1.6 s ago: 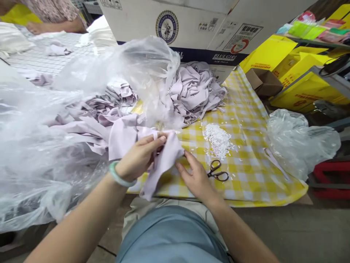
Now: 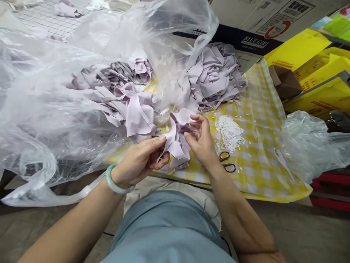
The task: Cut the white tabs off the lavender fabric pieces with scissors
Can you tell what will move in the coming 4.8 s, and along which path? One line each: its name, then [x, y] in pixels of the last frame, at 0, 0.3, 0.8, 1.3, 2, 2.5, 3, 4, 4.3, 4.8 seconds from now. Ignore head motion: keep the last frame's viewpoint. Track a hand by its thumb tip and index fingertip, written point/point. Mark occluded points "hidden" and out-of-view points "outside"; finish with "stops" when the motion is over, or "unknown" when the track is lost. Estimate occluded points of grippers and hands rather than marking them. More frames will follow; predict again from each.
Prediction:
metal scissors: [224, 163] [224, 163] [224, 163] [224, 163] [224, 163] [218, 163] [232, 160] [220, 161] [218, 165] [216, 165]
lavender fabric piece with straps: [178, 137] [177, 140] [179, 143] [184, 141] [171, 141] [190, 138] [188, 136] [192, 136] [195, 137] [197, 138]
left hand: [169, 137]/[166, 154] [172, 134]/[170, 151] [165, 129]/[160, 140] [173, 136]/[176, 143] unknown
right hand: [186, 131]/[190, 116] [176, 137]/[172, 138] [178, 117]/[189, 119] [174, 112]/[186, 114] [148, 126]/[152, 127] [227, 163]/[223, 162] [237, 161]/[234, 157] [210, 164]/[217, 164] [209, 170]/[222, 173] [207, 171]/[221, 176]

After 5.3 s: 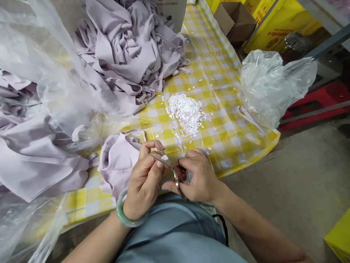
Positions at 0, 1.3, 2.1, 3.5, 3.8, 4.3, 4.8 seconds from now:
metal scissors: [173, 169] [138, 128] [180, 166] [175, 148] [155, 155] [169, 160] [169, 161]
lavender fabric piece with straps: [119, 162] [112, 168] [92, 174] [95, 175] [103, 180] [94, 177] [98, 174]
left hand: [162, 160]/[167, 172] [150, 189]/[144, 208] [119, 166]/[135, 166] [126, 154]/[138, 167] [114, 148]/[125, 163] [136, 156]/[144, 173] [141, 160]/[148, 172]
right hand: [160, 186]/[182, 179] [141, 136]/[139, 130] [140, 181]/[148, 176] [133, 169]/[149, 159] [108, 177]/[130, 169] [146, 182]/[166, 167] [147, 184]/[171, 171]

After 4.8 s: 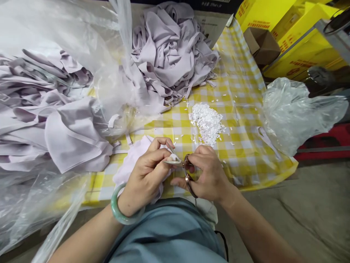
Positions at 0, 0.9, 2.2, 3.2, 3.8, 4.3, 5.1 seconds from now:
metal scissors: [184, 165] [190, 166] outside [147, 173] [215, 187] [160, 170] [161, 136]
lavender fabric piece with straps: [136, 162] [141, 159] [148, 18] hidden hidden hidden hidden
lavender fabric piece with straps: [75, 137] [75, 137] hidden [49, 145] [78, 134] [115, 165] [134, 152]
left hand: [171, 158]/[177, 170] [180, 158]/[185, 173] [126, 3]/outside [104, 155]/[119, 145] unknown
right hand: [170, 181]/[191, 175] [183, 172]/[200, 176] outside [143, 174]/[145, 170] [177, 186]/[195, 188] [143, 179]/[151, 172] [140, 147]/[157, 135]

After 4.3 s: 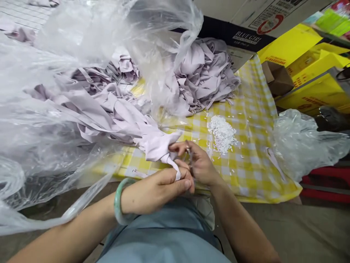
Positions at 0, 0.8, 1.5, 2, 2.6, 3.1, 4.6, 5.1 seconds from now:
metal scissors: [189, 156] [195, 131] [199, 140] [179, 130] [163, 146] [158, 145] [163, 152] [198, 166]
lavender fabric piece with straps: [159, 144] [168, 139] [172, 151] [146, 128] [126, 126] [156, 137] [123, 127] [176, 133]
left hand: [196, 177]/[192, 193] [163, 147]/[158, 157] [157, 151]/[161, 162] [112, 132]/[118, 139] [97, 133]/[105, 141] [137, 146]/[142, 157] [105, 120]/[109, 130] [191, 139]/[195, 148]
right hand: [176, 160]/[182, 156] [179, 136]/[191, 130] [180, 148]/[185, 143] [173, 133]/[174, 126] [155, 147]/[161, 143] [147, 153]/[158, 146] [158, 141]/[158, 140] [181, 164]/[187, 159]

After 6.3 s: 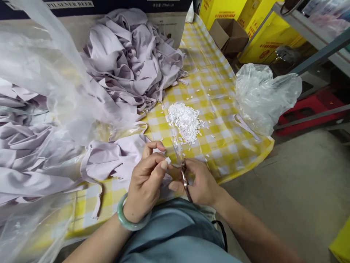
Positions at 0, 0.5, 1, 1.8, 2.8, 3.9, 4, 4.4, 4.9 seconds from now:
metal scissors: [182, 169] [181, 171] [180, 171] [190, 172] [250, 196] [179, 178] [158, 169] [153, 151] [152, 151]
lavender fabric piece with straps: [114, 159] [124, 156] [127, 155] [130, 156] [154, 178] [71, 199] [66, 209] [119, 164] [118, 168]
left hand: [165, 160]/[172, 173] [169, 161]/[176, 173] [171, 163]/[179, 171] [180, 161]/[182, 173] [124, 161]/[136, 154] [34, 142]/[73, 148] [36, 165]/[80, 161] [91, 217]/[112, 191] [128, 188]/[140, 184]
right hand: [166, 185]/[179, 178] [167, 188]/[186, 182] [167, 188]/[187, 183] [179, 178]/[197, 184] [200, 185]/[198, 193] [138, 188]/[139, 171] [119, 184]/[123, 159] [128, 158]/[127, 149] [139, 159]/[132, 148]

